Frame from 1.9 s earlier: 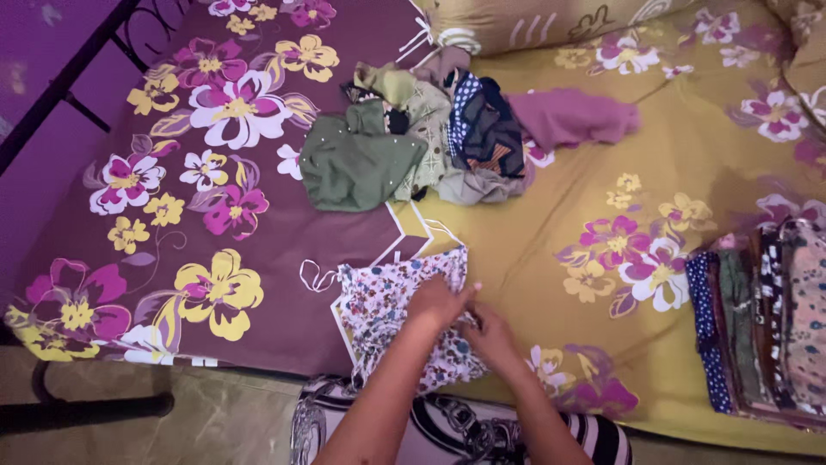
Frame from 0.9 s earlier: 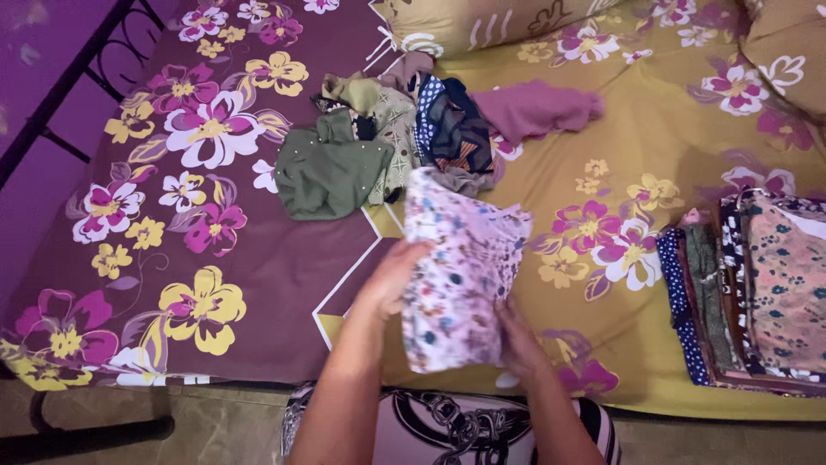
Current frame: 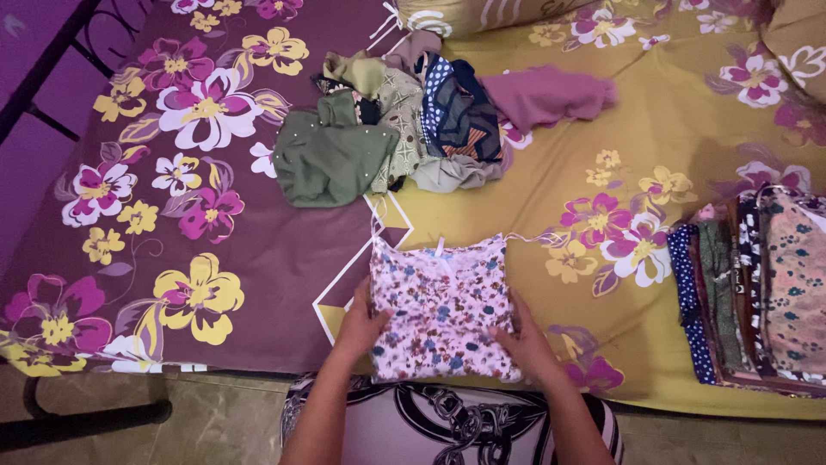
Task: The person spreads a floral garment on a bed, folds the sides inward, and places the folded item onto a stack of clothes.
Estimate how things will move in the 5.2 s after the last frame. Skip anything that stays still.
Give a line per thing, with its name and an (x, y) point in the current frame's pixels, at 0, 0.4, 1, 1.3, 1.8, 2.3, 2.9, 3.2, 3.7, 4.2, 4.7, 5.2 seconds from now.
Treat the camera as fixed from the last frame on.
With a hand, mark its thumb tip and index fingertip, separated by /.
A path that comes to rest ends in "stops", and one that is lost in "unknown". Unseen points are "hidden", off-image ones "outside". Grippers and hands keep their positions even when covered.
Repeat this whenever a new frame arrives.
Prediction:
left hand: (391, 309)/(369, 275) (416, 295)/(402, 260) (481, 279)/(470, 257) (483, 278)/(474, 268) (481, 277)/(480, 273) (483, 279)/(484, 275) (474, 267)/(478, 262) (474, 267)/(476, 260) (477, 267)/(477, 258) (411, 260)/(404, 254) (393, 264)/(386, 253) (388, 262)/(390, 252)
right hand: (492, 328)/(513, 288) (476, 315)/(492, 275) (520, 250)/(523, 229) (528, 244)/(529, 238) (478, 249)/(483, 254) (484, 254)/(481, 242) (502, 266)/(493, 263) (495, 268)/(493, 259) (499, 264)/(503, 250) (448, 242)/(443, 224) (392, 241)/(390, 236) (404, 260)/(392, 249)

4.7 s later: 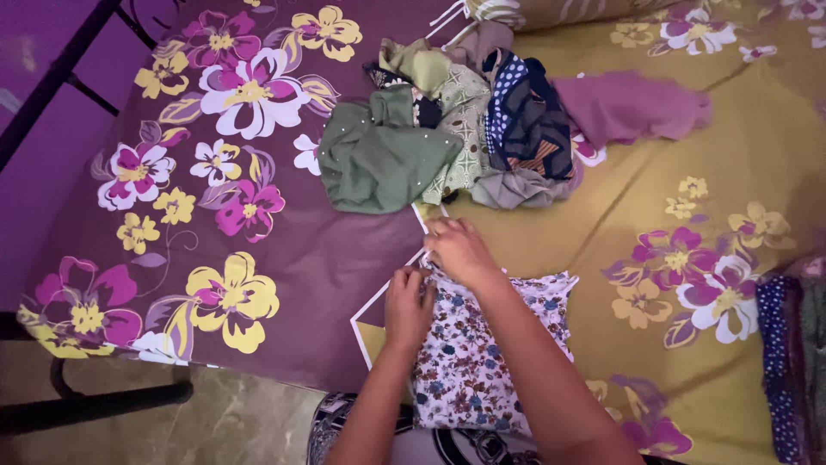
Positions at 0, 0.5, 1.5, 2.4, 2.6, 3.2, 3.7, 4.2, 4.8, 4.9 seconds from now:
white floral garment with thin straps: (492, 350) (489, 349) (489, 348) (486, 350) (487, 351) (484, 345) (513, 352) (814, 375) outside outside
left hand: (433, 286)/(426, 274) (428, 284)/(431, 272) (426, 278)/(418, 271) (447, 291)/(437, 260) (446, 293)/(433, 260) (434, 334)/(404, 285) (467, 355)/(462, 307) (717, 359)/(724, 291) outside outside
right hand: (432, 258)/(430, 252) (446, 284)/(434, 270) (440, 297)/(452, 299) (480, 319)/(498, 282) (487, 320)/(502, 285) (545, 338)/(560, 329) (579, 351)/(591, 325) outside outside outside

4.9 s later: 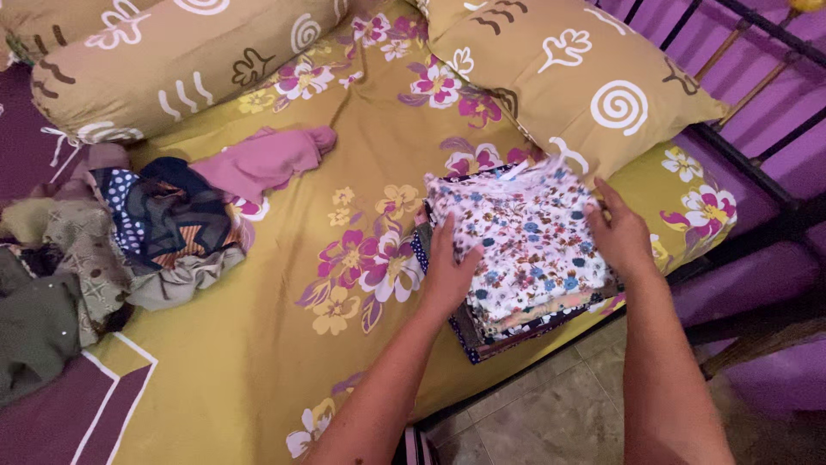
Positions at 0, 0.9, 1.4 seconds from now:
left hand: (483, 252)/(453, 211) (532, 234)/(501, 187) (538, 250)/(492, 198)
right hand: (592, 211)/(599, 182) (521, 197)/(542, 166) (509, 215)/(528, 184)

